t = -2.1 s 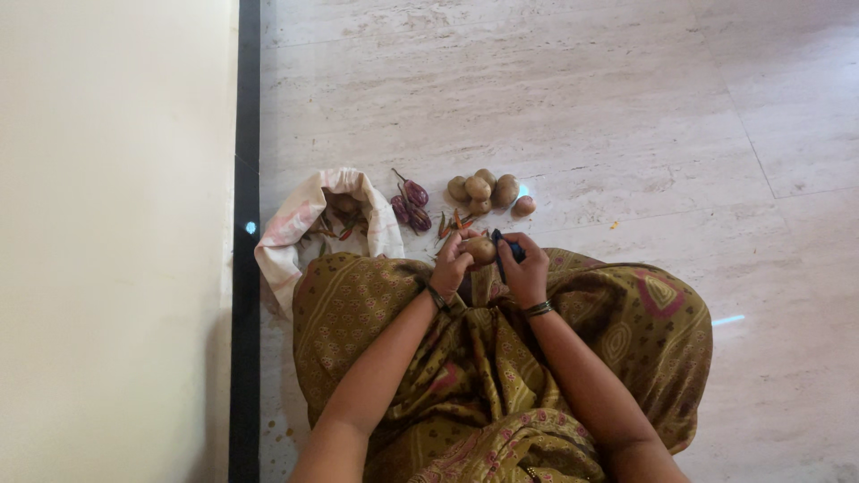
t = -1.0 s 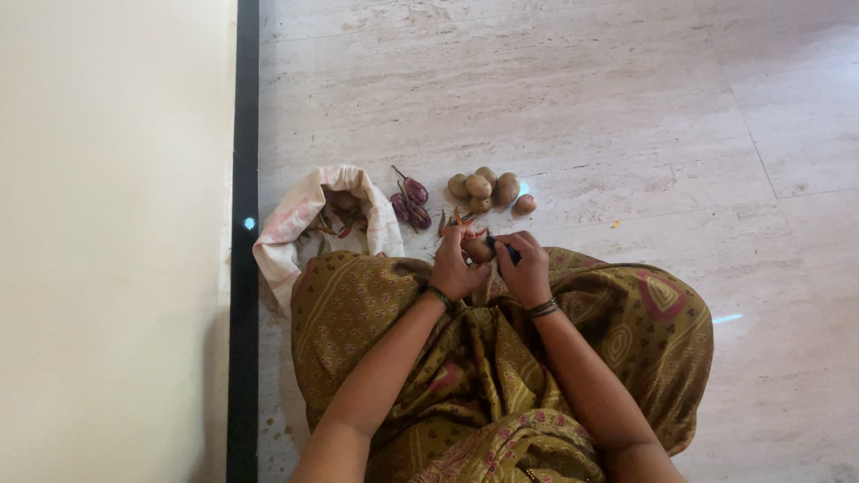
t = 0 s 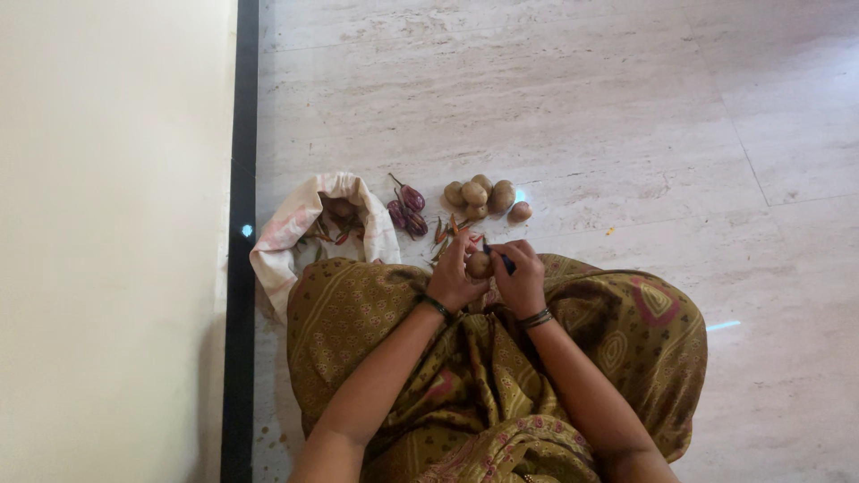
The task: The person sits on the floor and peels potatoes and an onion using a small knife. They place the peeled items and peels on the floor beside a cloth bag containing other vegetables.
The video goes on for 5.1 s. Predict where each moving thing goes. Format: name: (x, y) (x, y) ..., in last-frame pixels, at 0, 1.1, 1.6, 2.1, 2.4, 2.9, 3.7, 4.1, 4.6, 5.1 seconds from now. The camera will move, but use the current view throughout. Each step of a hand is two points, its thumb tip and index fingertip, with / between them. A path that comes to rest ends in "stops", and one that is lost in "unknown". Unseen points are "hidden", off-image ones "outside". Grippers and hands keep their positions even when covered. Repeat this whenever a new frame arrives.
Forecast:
brown potato: (479, 264) (452, 189) (464, 157) (476, 169) (467, 173) (473, 178) stops
small dark blue peeling knife: (499, 258) (562, 246) (573, 248) (567, 252) (564, 251) (553, 256) (543, 265) (542, 266) stops
left hand: (491, 278)/(471, 232) (453, 202)/(439, 183) (461, 173)/(457, 154) (469, 185)/(476, 166) (469, 193)/(471, 173) (457, 174)/(454, 158) (334, 205)/(321, 169) (328, 221)/(322, 191) (331, 219)/(321, 191) (368, 225)/(357, 198)
right hand: (496, 253)/(493, 244) (558, 241)/(554, 232) (567, 244)/(564, 235) (561, 247)/(558, 239) (561, 247)/(557, 239) (548, 253)/(545, 244) (540, 263)/(536, 256) (537, 265)/(535, 257) (536, 264)/(533, 256) (532, 269)/(529, 261)

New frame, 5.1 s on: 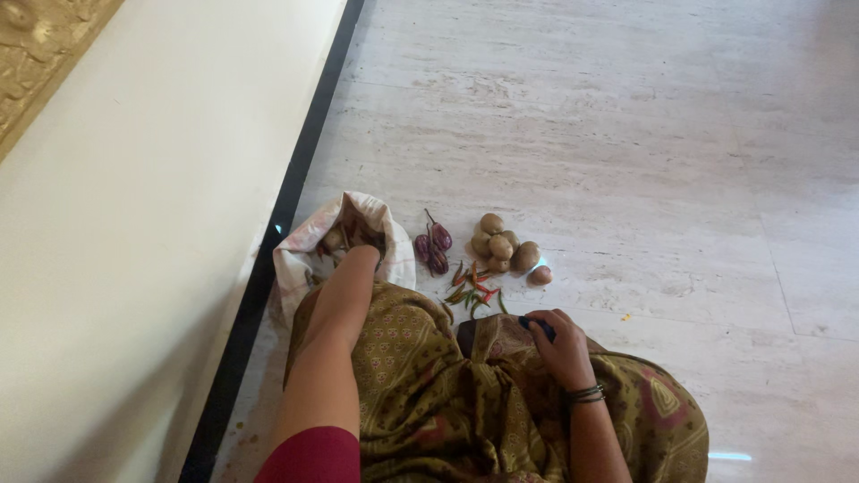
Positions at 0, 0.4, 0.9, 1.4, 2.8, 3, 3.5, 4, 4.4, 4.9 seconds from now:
small dark blue peeling knife: (538, 326) (535, 327) (537, 322) (533, 311) (509, 309) (514, 312) (517, 308) (508, 316) (512, 315) (522, 311)
red onion: hidden (381, 266) (444, 253) (494, 298) (486, 303) (499, 308) (495, 307) (486, 308) (499, 310) (498, 311)
left hand: (382, 248)/(378, 220) (388, 265)/(388, 242) (445, 271)/(450, 242) (494, 312)/(494, 285) (494, 314)/(492, 292) (496, 319)/(501, 294) (496, 316)/(502, 293) (493, 316)/(490, 292) (491, 318)/(498, 296) (495, 314)/(505, 296)
right hand: (533, 325)/(532, 316) (531, 324)/(531, 316) (537, 310)/(533, 306) (532, 305)/(534, 296) (511, 309)/(513, 302) (518, 301)/(509, 300) (518, 307)/(517, 301) (504, 317)/(505, 308) (516, 304)/(508, 302) (520, 306)/(520, 301)

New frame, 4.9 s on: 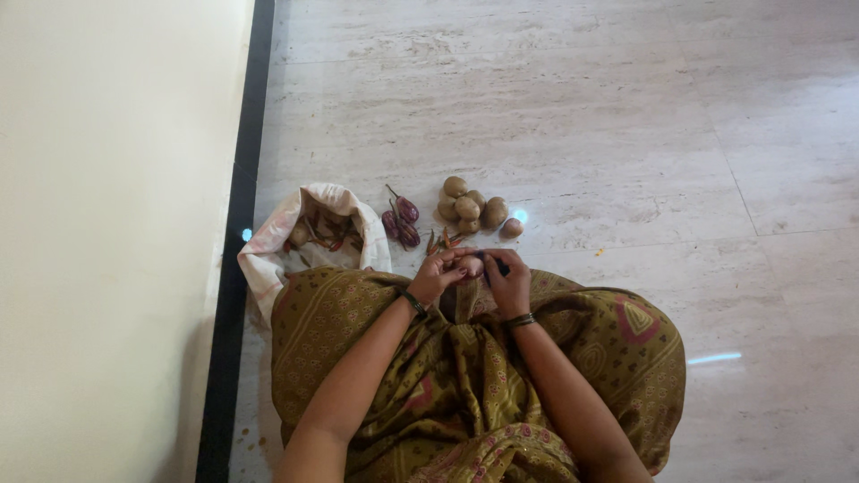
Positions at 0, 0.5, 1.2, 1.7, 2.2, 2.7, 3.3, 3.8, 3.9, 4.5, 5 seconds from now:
small dark blue peeling knife: (491, 262) (483, 263) (485, 271) (486, 268) (487, 263) (483, 268) (478, 271) (477, 268) (475, 269) (482, 264) (482, 260)
left hand: (466, 270)/(474, 250) (463, 263)/(467, 253) (463, 262)/(468, 256) (469, 273)/(471, 253) (464, 271)/(464, 253) (464, 265)/(469, 255) (460, 260)/(463, 256) (459, 258)/(462, 254) (458, 259)/(462, 255) (461, 262)/(464, 257) (458, 254)/(466, 254)
right hand: (489, 257)/(488, 252) (481, 262)/(482, 256) (481, 259)/(478, 259) (484, 256)/(479, 256) (484, 256)/(482, 252) (483, 265)/(480, 259) (475, 268)/(475, 262) (475, 267)/(475, 260) (473, 270)/(471, 261) (481, 261)/(480, 254) (478, 260)/(480, 252)

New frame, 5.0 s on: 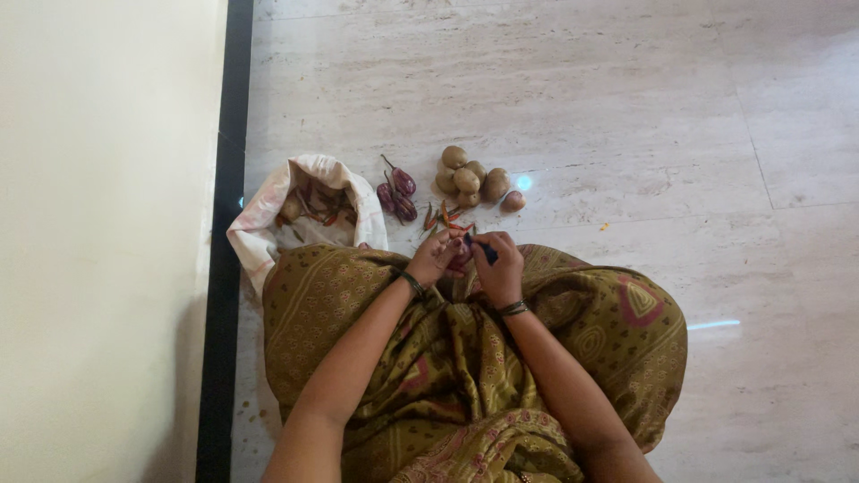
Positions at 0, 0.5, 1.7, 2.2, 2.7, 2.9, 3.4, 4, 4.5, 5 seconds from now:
left hand: (456, 240)/(464, 240) (456, 246)/(458, 242) (466, 255)/(465, 242) (459, 247)/(459, 240) (457, 244)/(461, 238) (461, 247)/(463, 237) (461, 247)/(466, 239) (461, 245)/(461, 239) (461, 245)/(465, 237) (467, 259)/(470, 233)

